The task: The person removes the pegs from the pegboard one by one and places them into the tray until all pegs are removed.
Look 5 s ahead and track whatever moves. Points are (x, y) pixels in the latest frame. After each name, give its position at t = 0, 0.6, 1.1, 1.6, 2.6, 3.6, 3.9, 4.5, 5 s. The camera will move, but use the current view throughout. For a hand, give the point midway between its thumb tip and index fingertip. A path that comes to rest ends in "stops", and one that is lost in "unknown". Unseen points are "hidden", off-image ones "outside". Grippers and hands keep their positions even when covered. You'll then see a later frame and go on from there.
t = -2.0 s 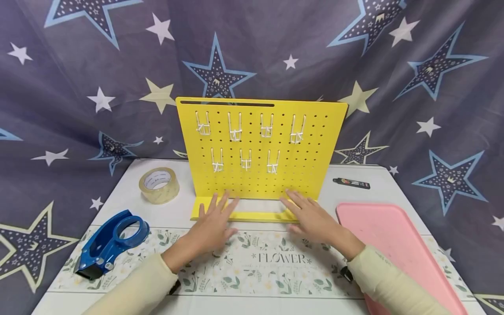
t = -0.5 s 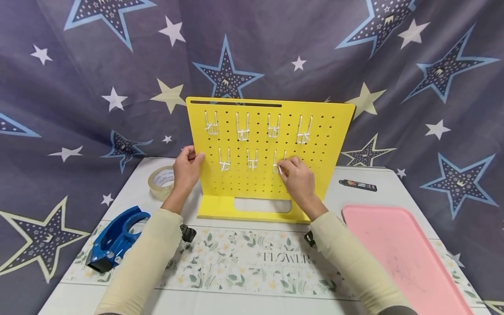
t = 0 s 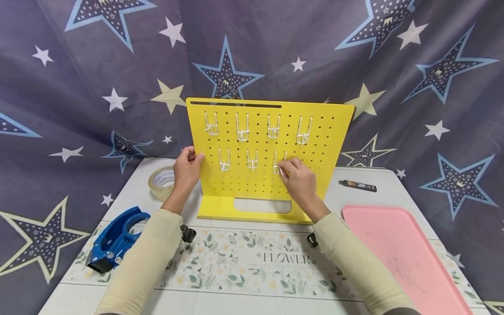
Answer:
white wire peg hook: (279, 164) (285, 164) (314, 178) (346, 199) (357, 222) stops
right hand: (274, 165) (280, 166) (309, 180) (340, 199) (350, 221) (365, 192) (345, 185) (295, 174) (261, 166)

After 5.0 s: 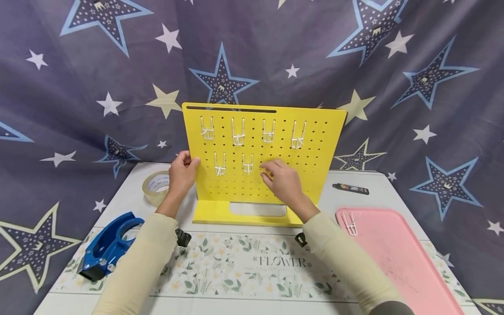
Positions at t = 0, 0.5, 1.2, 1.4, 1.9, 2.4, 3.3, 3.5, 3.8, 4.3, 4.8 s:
white wire peg hook: (247, 165) (247, 165) (247, 166) (247, 166) (247, 165) (267, 169) (326, 178) (338, 182) (360, 192) (366, 218) (366, 223)
right hand: (256, 170) (245, 166) (244, 165) (243, 165) (245, 165) (263, 169) (324, 178) (335, 183) (355, 192) (360, 215) (359, 223)

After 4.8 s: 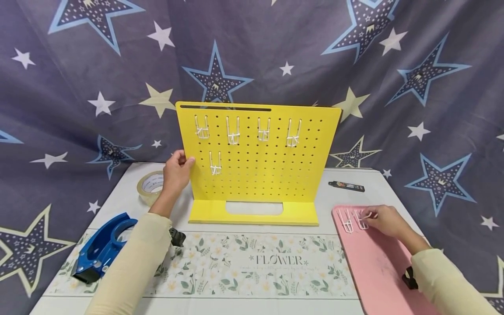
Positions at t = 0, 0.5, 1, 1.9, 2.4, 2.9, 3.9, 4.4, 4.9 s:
right hand: (355, 220) (355, 220) (364, 209) (313, 181) (265, 177) (232, 173) (210, 168) stops

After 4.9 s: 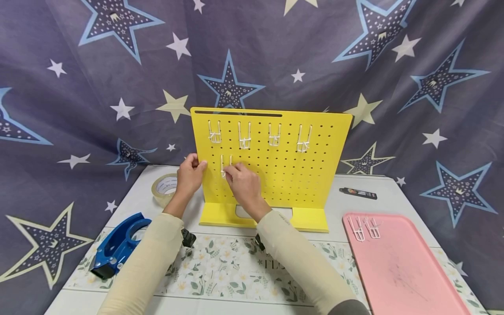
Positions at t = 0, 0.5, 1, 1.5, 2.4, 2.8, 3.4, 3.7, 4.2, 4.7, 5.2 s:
white wire peg hook: (225, 168) (225, 168) (232, 171) (261, 180) (326, 191) (361, 196) (388, 219) (387, 229) stops
right hand: (220, 170) (219, 170) (227, 173) (257, 183) (324, 193) (356, 197) (383, 219) (382, 227) (382, 231) (383, 230) (393, 205)

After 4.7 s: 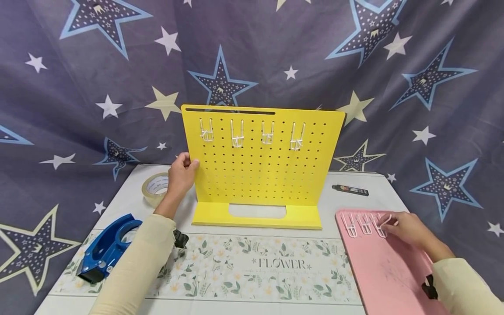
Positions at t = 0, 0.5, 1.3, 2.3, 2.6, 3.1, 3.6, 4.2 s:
white wire peg hook: (297, 139) (297, 139) (297, 139) (296, 139) (296, 139) (297, 139) (298, 139) (319, 143)
right hand: (375, 226) (385, 202) (331, 160) (292, 140) (292, 141) (292, 141) (293, 141) (315, 147)

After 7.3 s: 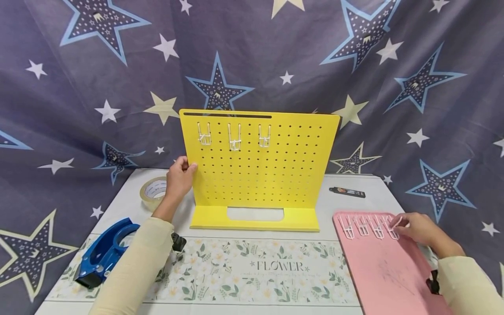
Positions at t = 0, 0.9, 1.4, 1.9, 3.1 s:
right hand: (388, 226) (375, 189) (329, 167) (284, 147) (259, 137)

